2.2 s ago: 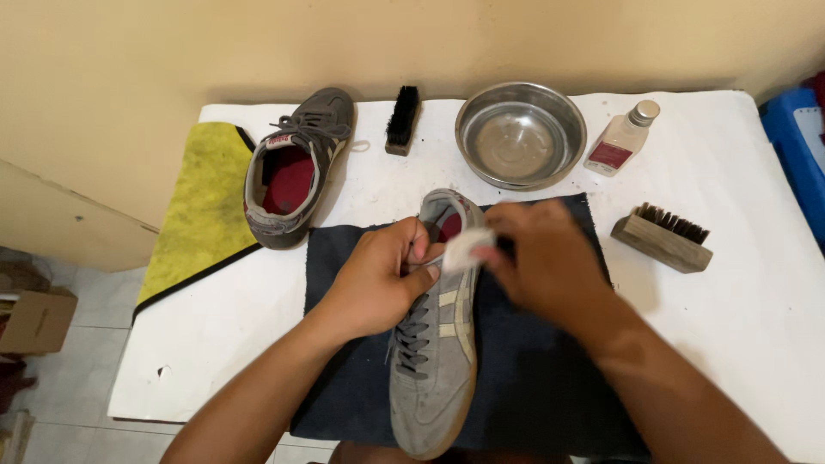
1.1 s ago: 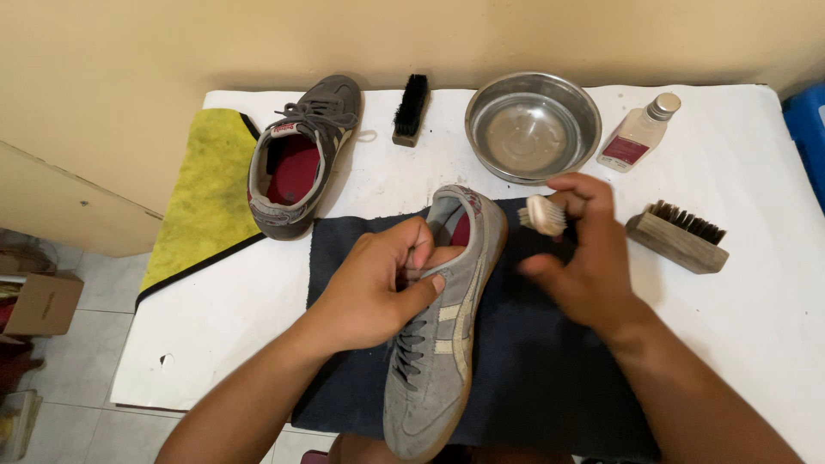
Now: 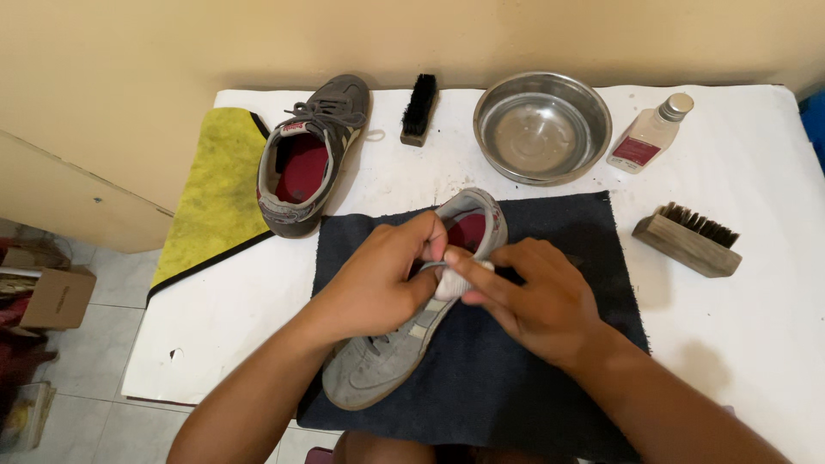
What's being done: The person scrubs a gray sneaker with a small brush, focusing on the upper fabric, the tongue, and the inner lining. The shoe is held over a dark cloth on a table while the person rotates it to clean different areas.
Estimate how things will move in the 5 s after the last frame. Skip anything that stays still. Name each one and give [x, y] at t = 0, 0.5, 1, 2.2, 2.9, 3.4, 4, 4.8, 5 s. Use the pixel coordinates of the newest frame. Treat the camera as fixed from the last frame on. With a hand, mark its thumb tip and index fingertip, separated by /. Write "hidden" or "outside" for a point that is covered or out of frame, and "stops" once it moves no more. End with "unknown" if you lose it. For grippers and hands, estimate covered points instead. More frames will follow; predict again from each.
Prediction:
gray sneaker with cream stripes: [410, 316] [415, 312] [418, 311] [421, 311] [427, 311] [429, 314] [425, 296] [419, 281] [424, 281]
small white-headed brush: [458, 280] [495, 229] [487, 219] [456, 269] [484, 227] [501, 212] [557, 204] [533, 210] [541, 207]
left hand: [436, 273]/[438, 260] [440, 268]/[427, 260] [438, 263]/[422, 263] [431, 262]/[412, 259] [438, 254]/[415, 258] [436, 256]/[414, 262] [464, 280]/[468, 263] [336, 242]/[328, 235] [351, 234]/[336, 229]
right hand: [465, 289]/[452, 259] [512, 241]/[508, 214] [496, 226]/[491, 202] [463, 274]/[447, 237] [493, 234]/[488, 206] [510, 218]/[506, 186] [545, 220]/[552, 158] [502, 221]/[521, 203] [511, 215]/[530, 211]

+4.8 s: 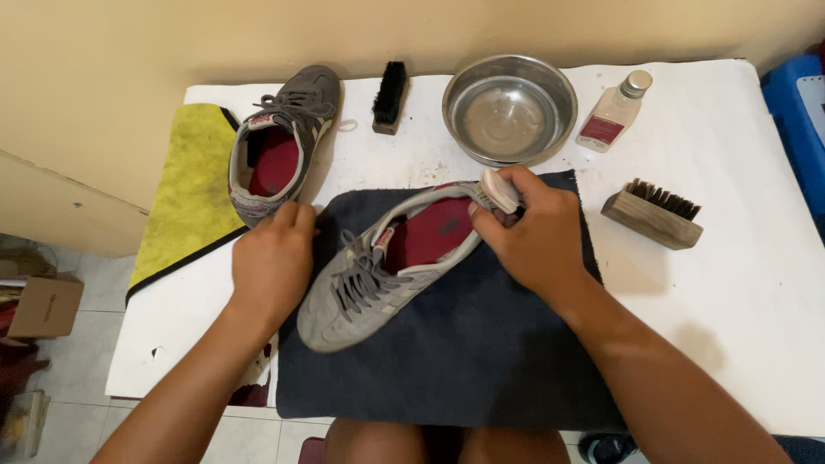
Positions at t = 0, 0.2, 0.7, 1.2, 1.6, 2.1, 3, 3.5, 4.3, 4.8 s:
gray sneaker with cream stripes: [393, 268] [398, 267] [413, 291] [409, 311] [409, 312] [406, 315] [409, 313] [402, 314] stops
small white-headed brush: [501, 193] [508, 189] [527, 174] [510, 189] [458, 239] [455, 257] [474, 233] [441, 257] [465, 224] [433, 267]
left hand: [312, 234]/[303, 227] [322, 224]/[307, 220] [458, 277]/[451, 260] [440, 276]/[452, 260] [439, 272]/[452, 254] [438, 277]/[462, 253] [437, 278]/[462, 251] [435, 275]/[462, 249] [428, 273]/[451, 251] [431, 271]/[463, 249]
right hand: [473, 206]/[490, 187] [480, 199]/[499, 194] [496, 190]/[511, 163] [517, 198]/[500, 141] [472, 233]/[445, 202] [467, 249]/[439, 218] [488, 224]/[465, 193] [451, 249]/[422, 221] [476, 219]/[454, 186] [443, 262]/[423, 233]

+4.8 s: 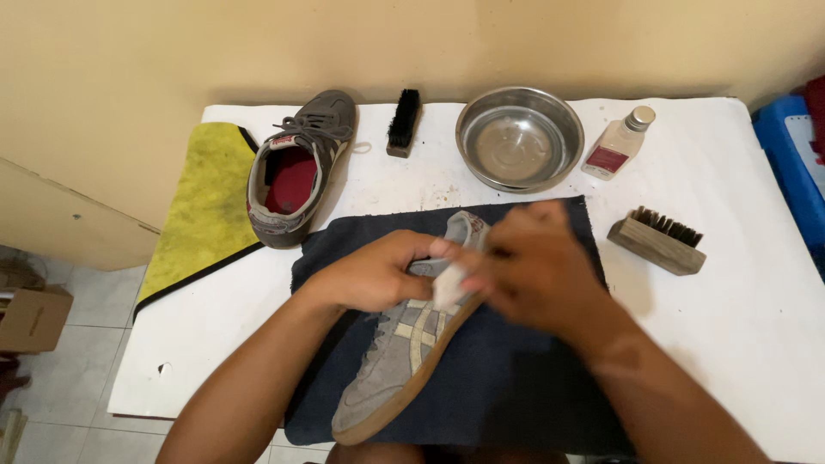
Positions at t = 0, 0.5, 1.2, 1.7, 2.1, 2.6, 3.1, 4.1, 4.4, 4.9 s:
small white-headed brush: [452, 286] [468, 263] [474, 250] [529, 209] [502, 217] [518, 218] [494, 223] [484, 245] [482, 236] [502, 246]
right hand: [462, 282]/[443, 253] [479, 256]/[456, 230] [487, 238]/[463, 215] [549, 206]/[526, 165] [474, 268]/[485, 180] [511, 236]/[509, 174] [470, 263]/[479, 187] [488, 254]/[479, 209] [491, 244]/[483, 202] [530, 217]/[493, 233]

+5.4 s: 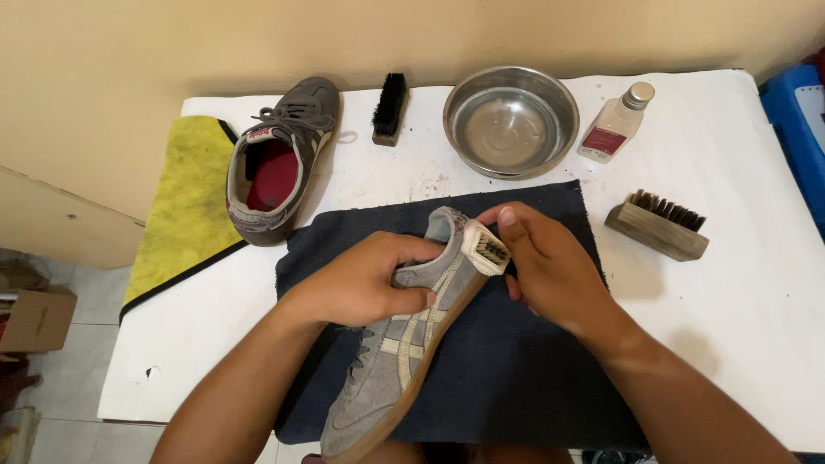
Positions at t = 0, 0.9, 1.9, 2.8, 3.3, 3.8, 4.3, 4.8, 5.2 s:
small white-headed brush: [487, 249] [480, 287] [464, 299] [462, 306] [459, 297] [459, 299] [525, 195] [484, 220] [470, 223]
left hand: [440, 297]/[459, 271] [440, 301]/[462, 274] [445, 307]/[452, 286] [441, 308]/[442, 292] [432, 300]/[444, 293] [431, 302]/[447, 292] [430, 312]/[452, 276] [425, 316]/[449, 280] [423, 309]/[442, 287]
right hand: [509, 211]/[475, 225] [500, 233]/[456, 231] [483, 255]/[494, 263] [475, 266]/[477, 277] [473, 300]/[486, 284] [483, 306]/[485, 287] [554, 218]/[560, 186] [507, 225]/[487, 191] [496, 231]/[474, 199]

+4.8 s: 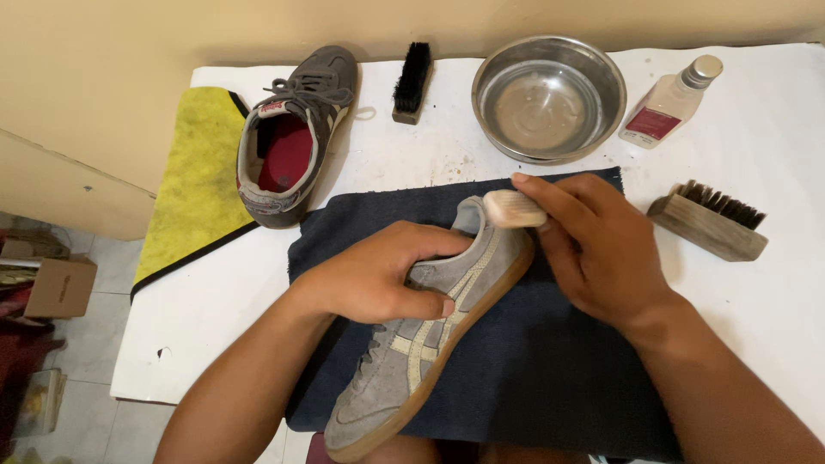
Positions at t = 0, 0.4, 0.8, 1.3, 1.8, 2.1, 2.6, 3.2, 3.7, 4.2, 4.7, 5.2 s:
gray sneaker with cream stripes: [423, 329] [425, 330] [423, 328] [420, 331] [439, 302] [443, 299] [445, 300] [450, 306] [458, 316] stops
small white-headed brush: [516, 210] [500, 213] [535, 183] [515, 207] [477, 263] [498, 241] [497, 192] [480, 236] [484, 199] [466, 258] [462, 275] [478, 255]
left hand: [448, 313]/[474, 274] [446, 305]/[466, 281] [451, 300]/[489, 262] [435, 298]/[466, 272] [450, 235]/[463, 244] [452, 232]/[469, 235] [442, 229]/[454, 238] [444, 233]/[459, 240] [446, 240]/[461, 248] [446, 241]/[460, 248] [457, 249]/[470, 251] [450, 248]/[465, 250]
right hand: [542, 217]/[521, 178] [528, 222]/[506, 186] [559, 189]/[540, 157] [538, 213]/[519, 164] [499, 268]/[483, 223] [520, 241]/[513, 213] [515, 204]/[511, 166] [500, 239]/[496, 227] [504, 212]/[496, 178] [485, 259]/[467, 226] [481, 275]/[458, 244] [497, 262]/[487, 234]

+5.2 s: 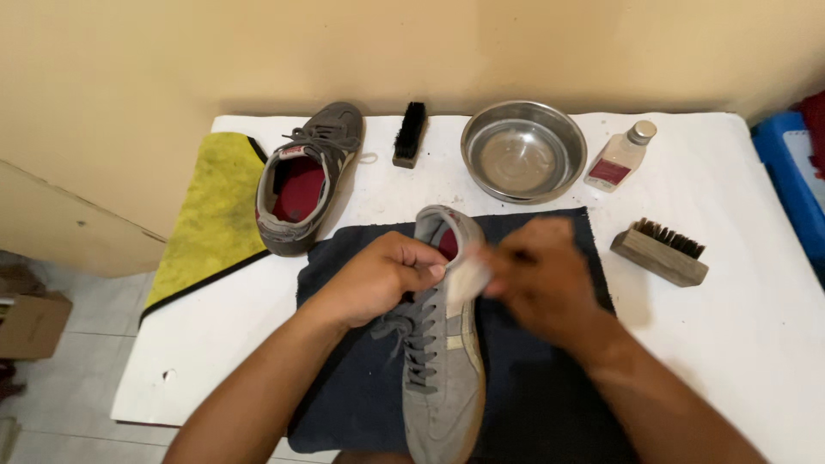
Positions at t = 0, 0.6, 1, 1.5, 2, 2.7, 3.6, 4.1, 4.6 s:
small white-headed brush: [468, 278] [490, 244] [480, 285] [485, 256] [471, 273] [469, 277] [510, 257] [511, 246] [500, 267]
left hand: [443, 275]/[455, 277] [436, 272]/[446, 277] [449, 279]/[461, 282] [450, 280]/[464, 270] [449, 277]/[461, 270] [448, 280]/[462, 272] [445, 282]/[456, 271] [449, 295]/[462, 270] [442, 294]/[442, 306]
right hand: [484, 285]/[476, 261] [507, 254]/[496, 215] [500, 292]/[485, 250] [502, 264]/[492, 230] [488, 278]/[475, 246] [485, 282]/[471, 254] [534, 264]/[511, 215] [538, 247]/[506, 206] [525, 270]/[512, 236]

